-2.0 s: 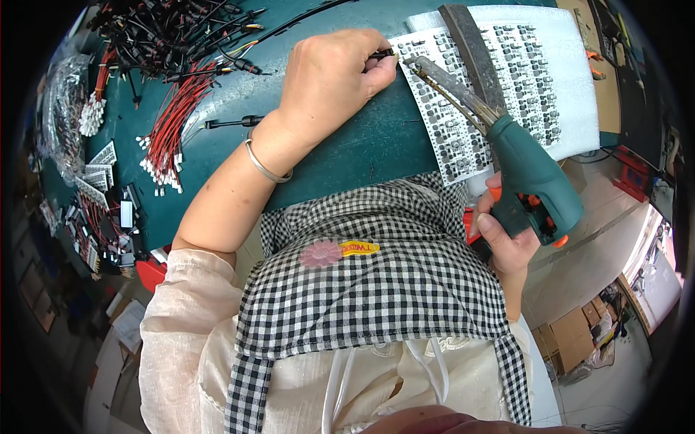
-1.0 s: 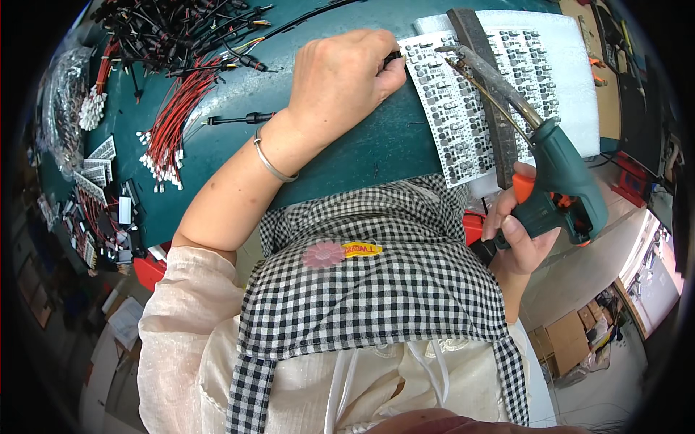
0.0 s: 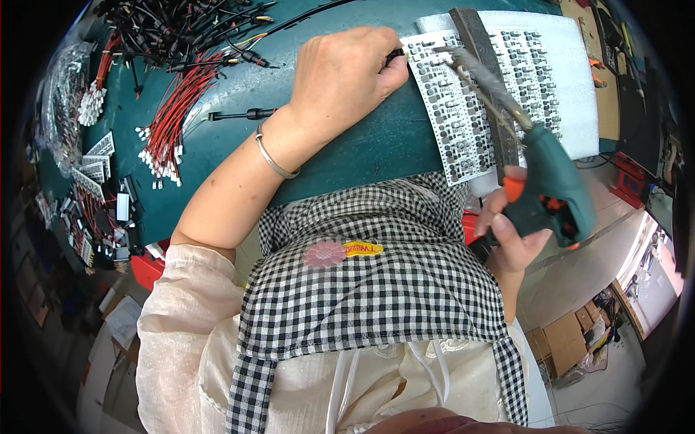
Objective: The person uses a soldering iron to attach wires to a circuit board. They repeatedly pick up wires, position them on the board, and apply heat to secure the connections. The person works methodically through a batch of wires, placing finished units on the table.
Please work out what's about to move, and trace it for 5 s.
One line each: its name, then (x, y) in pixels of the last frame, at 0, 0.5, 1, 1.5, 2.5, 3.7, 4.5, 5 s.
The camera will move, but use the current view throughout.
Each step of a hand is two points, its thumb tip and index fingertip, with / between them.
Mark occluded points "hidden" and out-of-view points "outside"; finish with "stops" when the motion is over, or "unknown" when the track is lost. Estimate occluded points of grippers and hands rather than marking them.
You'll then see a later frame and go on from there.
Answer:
green soldering gun: (548, 170) (556, 176) (560, 176) (568, 177) (568, 141) (566, 141) (566, 141) (566, 153)
short black connector cable: (392, 54) (392, 55) (387, 52) (354, 62) stops
short black connector cable: (237, 115) (237, 115) (237, 115) (250, 122) (426, 160) (465, 179) (468, 185) (466, 174)
left hand: (395, 57)/(392, 49) (397, 56)/(389, 50) (387, 58)/(382, 47) (254, 125)/(249, 106) (364, 140)/(357, 127) (454, 186)/(457, 157) (461, 174)/(467, 169) (455, 179)/(456, 155)
right hand: (493, 214)/(511, 164) (502, 219)/(517, 165) (505, 222)/(520, 164) (518, 228)/(533, 166) (479, 171)/(523, 126) (482, 173)/(497, 163) (472, 180)/(519, 131) (473, 178)/(493, 167)

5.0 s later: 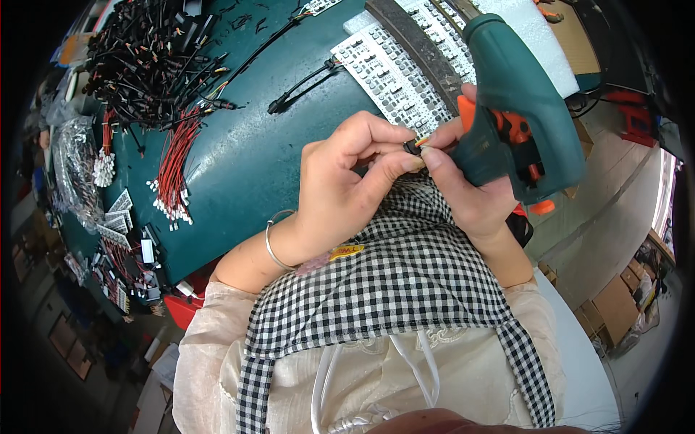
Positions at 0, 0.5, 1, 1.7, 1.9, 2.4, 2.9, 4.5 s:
green soldering gun: (513, 89) (508, 84) (499, 84) (481, 65) (477, 65) (548, 107) (525, 116) (484, 124)
short black connector cable: (412, 148) (406, 142) (414, 149) (398, 159) (384, 146) (344, 98) (341, 76) hidden
left hand: (410, 158)/(404, 135) (403, 148)/(398, 128) (397, 141)/(405, 134) (392, 158)/(389, 147) (387, 149)/(377, 137) (344, 103)/(343, 90) (338, 81)/(336, 72) unknown
right hand: (425, 151)/(439, 133) (429, 149)/(447, 93) (429, 139)/(443, 81) (420, 146)/(427, 130) (409, 151)/(431, 83) (515, 171)/(524, 110) (496, 188)/(501, 132) (454, 185)/(462, 155)

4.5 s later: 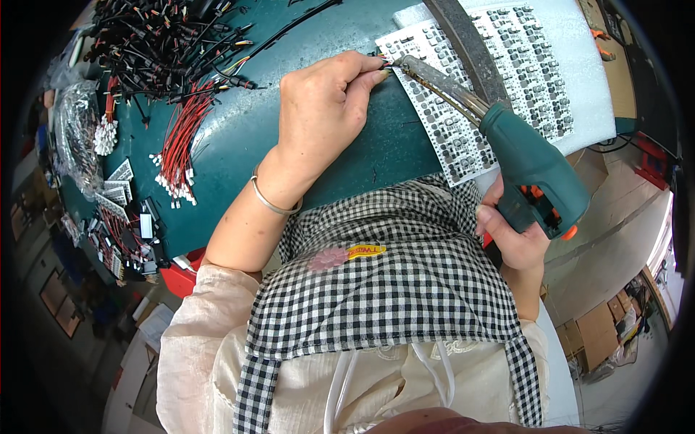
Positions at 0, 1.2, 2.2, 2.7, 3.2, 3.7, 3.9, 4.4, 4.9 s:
green soldering gun: (522, 155) (570, 146) (553, 169) (547, 166) (545, 169) (529, 163) (526, 162) (531, 159) (566, 165)
short black connector cable: hidden (376, 65) (369, 66) (363, 75) stops
right hand: (479, 209)/(494, 182) (520, 204)/(531, 152) (506, 227)/(530, 168) (498, 223)/(515, 173) (495, 226)/(513, 177) (484, 222)/(499, 179) (483, 219)/(498, 179) (486, 221)/(503, 178) (512, 227)/(540, 164)

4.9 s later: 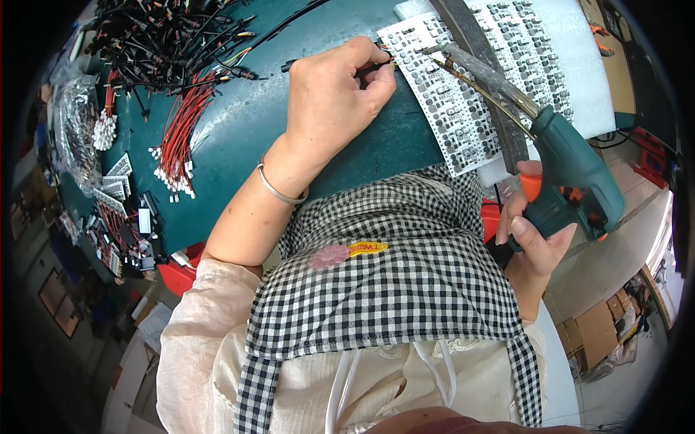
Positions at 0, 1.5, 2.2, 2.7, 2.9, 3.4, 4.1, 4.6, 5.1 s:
green soldering gun: (568, 155) (562, 168) (557, 167) (554, 169) (544, 164) (522, 156) (543, 160) (530, 153) (540, 158)
short black connector cable: (368, 69) (384, 66) (389, 60) (390, 68) (391, 70) (394, 71) (390, 71) (394, 69) hidden
left hand: (388, 65)/(382, 59) (373, 68)/(393, 59) (366, 71)/(397, 65) (363, 70)/(399, 65) (363, 73)/(398, 66) (364, 73)/(398, 67) (372, 69)/(394, 65) (378, 70)/(390, 67) (376, 72)/(389, 71)
right hand: (516, 217)/(543, 155) (515, 224)/(532, 168) (507, 225)/(525, 172) (500, 230)/(530, 170) (493, 226)/(521, 169) (475, 216)/(485, 189) (495, 218)/(512, 173) (480, 218)/(494, 179) (483, 220)/(500, 180)

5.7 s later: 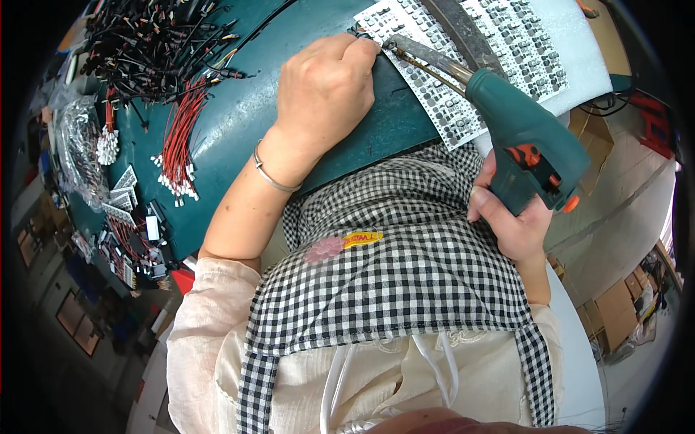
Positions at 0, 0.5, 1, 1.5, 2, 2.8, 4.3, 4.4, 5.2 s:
green soldering gun: (518, 120) (560, 122) (556, 126) (558, 128) (564, 127) (531, 137) (554, 130) (557, 130) (562, 137)
short black connector cable: hidden hidden hidden (362, 46) (356, 50) (354, 51) (371, 57) stops
left hand: (362, 55)/(368, 52) (365, 54)/(370, 53) (366, 54)/(369, 52) (361, 42)/(365, 34) (365, 46)/(365, 39) (368, 50)/(372, 40) stops
right hand: (476, 191)/(487, 156) (511, 188)/(522, 132) (509, 192)/(520, 135) (508, 197)/(527, 134) (515, 196)/(529, 133) (485, 199)/(498, 153) (494, 193)/(509, 140) (499, 195)/(514, 138) (508, 199)/(522, 135)

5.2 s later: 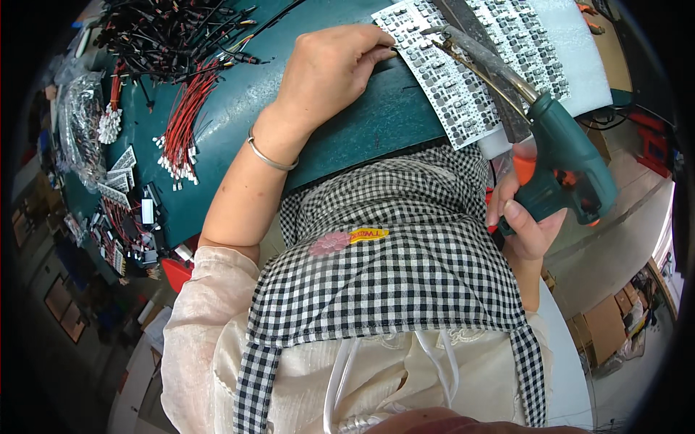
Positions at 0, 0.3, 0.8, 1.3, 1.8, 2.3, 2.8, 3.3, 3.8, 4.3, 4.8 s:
green soldering gun: (564, 143) (577, 150) (579, 135) (580, 136) (561, 76) (551, 78) (548, 76) (545, 73) (555, 81) (559, 89) (552, 71)
short black connector cable: (386, 50) (373, 53) (346, 63) stops
short black connector cable: hidden hidden (218, 76) (226, 47) (446, 140) (448, 144) (443, 136) (446, 132) (449, 124) (462, 146) (455, 150)
left hand: (389, 54)/(387, 43) (359, 58)/(353, 51) (224, 80)/(219, 68) (230, 44)/(229, 29) (443, 137)/(440, 124) (446, 148)/(446, 134) (442, 144)/(437, 125) (448, 145)/(438, 128) (442, 127)/(441, 112) (457, 144)/(460, 133) (457, 160)/(460, 140)
right hand: (510, 200)/(524, 140) (520, 202)/(531, 145) (526, 192)/(535, 131) (518, 190)/(531, 124) (468, 139)/(499, 73) (460, 147)/(491, 82) (460, 145)/(494, 89) (461, 143)/(489, 87) (468, 139)/(502, 83) (478, 149)/(508, 87) (482, 137)/(504, 88)

